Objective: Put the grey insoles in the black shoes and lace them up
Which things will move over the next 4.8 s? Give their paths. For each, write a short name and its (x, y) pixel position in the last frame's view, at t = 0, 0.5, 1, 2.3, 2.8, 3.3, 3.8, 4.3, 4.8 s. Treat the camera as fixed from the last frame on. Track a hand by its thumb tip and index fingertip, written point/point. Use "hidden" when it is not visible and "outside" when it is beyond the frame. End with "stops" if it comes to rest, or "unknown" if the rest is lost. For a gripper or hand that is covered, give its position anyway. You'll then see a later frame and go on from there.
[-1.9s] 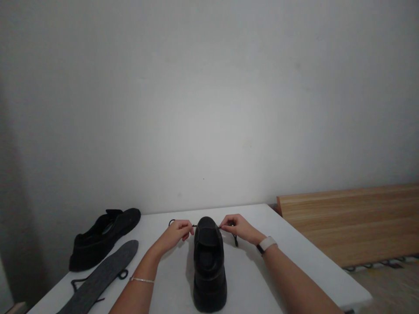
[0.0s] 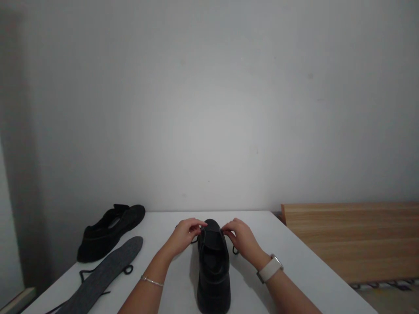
black shoelace: (221, 230) (204, 229) (203, 228) (207, 213) (193, 214) (209, 202) (213, 199) (218, 174) (216, 185)
left hand: (201, 231)/(207, 227) (197, 233)/(207, 226) (197, 233)/(204, 229) (200, 232)/(204, 218) unknown
right hand: (225, 231)/(221, 233) (217, 230)/(216, 233) (209, 229)/(205, 228) (207, 212)/(205, 213) (200, 229)/(196, 231) (197, 256)/(191, 257) (218, 184)/(219, 187) (233, 147)/(234, 148) (222, 149)/(222, 150)

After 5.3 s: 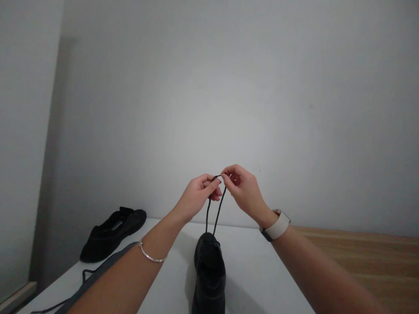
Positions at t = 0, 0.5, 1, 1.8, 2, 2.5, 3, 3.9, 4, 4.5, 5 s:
black shoelace: (219, 208) (223, 206) (218, 214) (225, 210) (225, 208) (222, 207) (216, 211) (225, 247) (225, 247) (218, 244) (215, 245)
left hand: (222, 181)/(222, 185) (209, 171)/(211, 176) (205, 230)/(203, 227) (224, 165)/(228, 171) (228, 164)/(231, 171) (233, 169)/(233, 174) (218, 168)/(223, 173) (186, 233)/(186, 237) (193, 239)/(194, 242) (196, 245)/(198, 250) (198, 246)/(199, 250)
right hand: (223, 175)/(223, 176) (229, 169)/(229, 169) (226, 179)/(226, 180) (230, 171)/(229, 171) (231, 169)/(229, 169) (227, 162)/(226, 162) (237, 166)/(237, 164) (235, 241)/(233, 244) (229, 245)/(226, 248) (224, 248)/(221, 248) (224, 248)/(218, 250)

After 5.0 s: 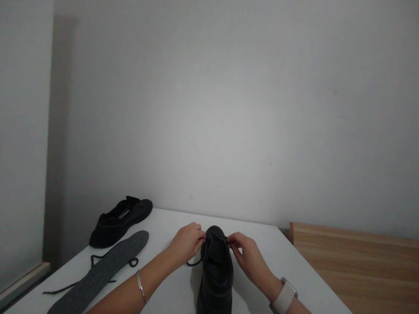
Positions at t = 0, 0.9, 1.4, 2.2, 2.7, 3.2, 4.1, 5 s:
black shoe: (216, 271) (216, 277) (217, 279) stops
black shoelace: (223, 239) (193, 265) (208, 254) (232, 235) (223, 240) (225, 243) (236, 227) (232, 247)
left hand: (204, 239)/(205, 244) (211, 242)/(213, 241) (218, 228)/(219, 231) (217, 217)/(209, 221) (215, 240)/(208, 246) (215, 247)/(210, 253) (246, 214)/(249, 223) (197, 222)/(198, 225)
right hand: (232, 243)/(226, 244) (223, 239)/(219, 242) (226, 236)/(222, 233) (233, 209)/(234, 210) (229, 243)/(233, 250) (232, 255)/(235, 262) (239, 204)/(234, 196) (242, 244)/(242, 246)

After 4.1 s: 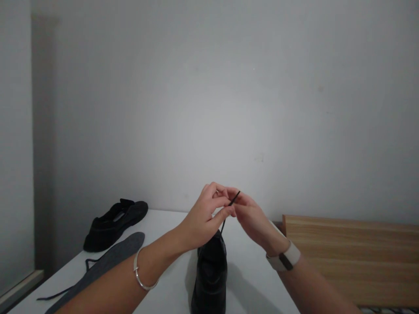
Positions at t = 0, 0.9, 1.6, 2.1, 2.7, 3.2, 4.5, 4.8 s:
black shoelace: (224, 222) (225, 241) (223, 242) (222, 242) (220, 246) hidden (218, 241) (217, 240)
left hand: (233, 208)/(236, 217) (190, 220)/(191, 223) (200, 241)/(202, 245) (201, 240)/(205, 243) (207, 246)/(211, 246) (209, 232)/(212, 237) (209, 239)/(199, 247) (208, 237)/(201, 248)
right hand: (227, 200)/(222, 192) (234, 238)/(235, 241) (228, 238)/(228, 243) (226, 240)/(226, 245) (220, 251)/(215, 241) (217, 235)/(214, 235) (221, 248)/(227, 255) (219, 242)/(226, 255)

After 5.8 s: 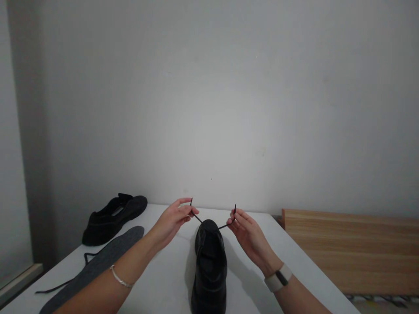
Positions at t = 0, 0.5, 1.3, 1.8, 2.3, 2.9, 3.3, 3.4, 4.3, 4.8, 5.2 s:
black shoelace: (220, 228) (220, 235) (216, 237) (214, 232) (211, 226) (216, 224) (213, 225) (210, 224) (215, 229) (218, 230) (214, 229)
left hand: (193, 206)/(194, 201) (196, 235)/(196, 236) (202, 239)/(203, 244) (203, 245)/(208, 242) (208, 223)/(212, 226) (216, 228)/(217, 227) (217, 233)/(218, 238) (218, 236)/(218, 242) (211, 239)/(210, 241) (217, 232)/(214, 226) (218, 232)/(218, 239)
right hand: (236, 214)/(233, 212) (232, 237)/(233, 239) (222, 240)/(218, 243) (219, 242)/(212, 242) (219, 228)/(215, 230) (217, 218)/(216, 222) (211, 220)/(209, 222) (210, 219)/(208, 221) (217, 226)/(217, 230) (223, 226)/(223, 227) (213, 232)/(213, 229)

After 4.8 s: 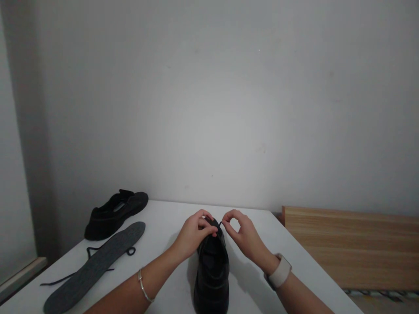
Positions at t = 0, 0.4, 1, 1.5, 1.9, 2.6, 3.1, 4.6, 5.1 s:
black shoe: (212, 267) (212, 267) (212, 267) (212, 267) (212, 267) (212, 267) (238, 262) (265, 228) (265, 228)
black shoelace: (219, 226) (215, 225) (218, 235) (218, 232) (215, 233) (263, 214) stops
black shoe: (115, 215) (115, 215) (115, 215) (115, 215) (115, 215) (115, 215) (115, 215) (178, 262) (207, 267)
left hand: (218, 228)/(215, 222) (219, 228)/(219, 235) (216, 237)/(216, 235) (213, 231)/(219, 231) (211, 233)/(215, 234) (181, 242)/(182, 237) (107, 235)/(108, 226) (173, 283)/(162, 276) (195, 285)/(193, 258)
right hand: (224, 222)/(224, 223) (215, 228)/(214, 225) (222, 241)/(221, 244) (215, 226)/(213, 235) (217, 230)/(215, 231) (219, 264)/(216, 252) (246, 269)/(250, 269) unknown

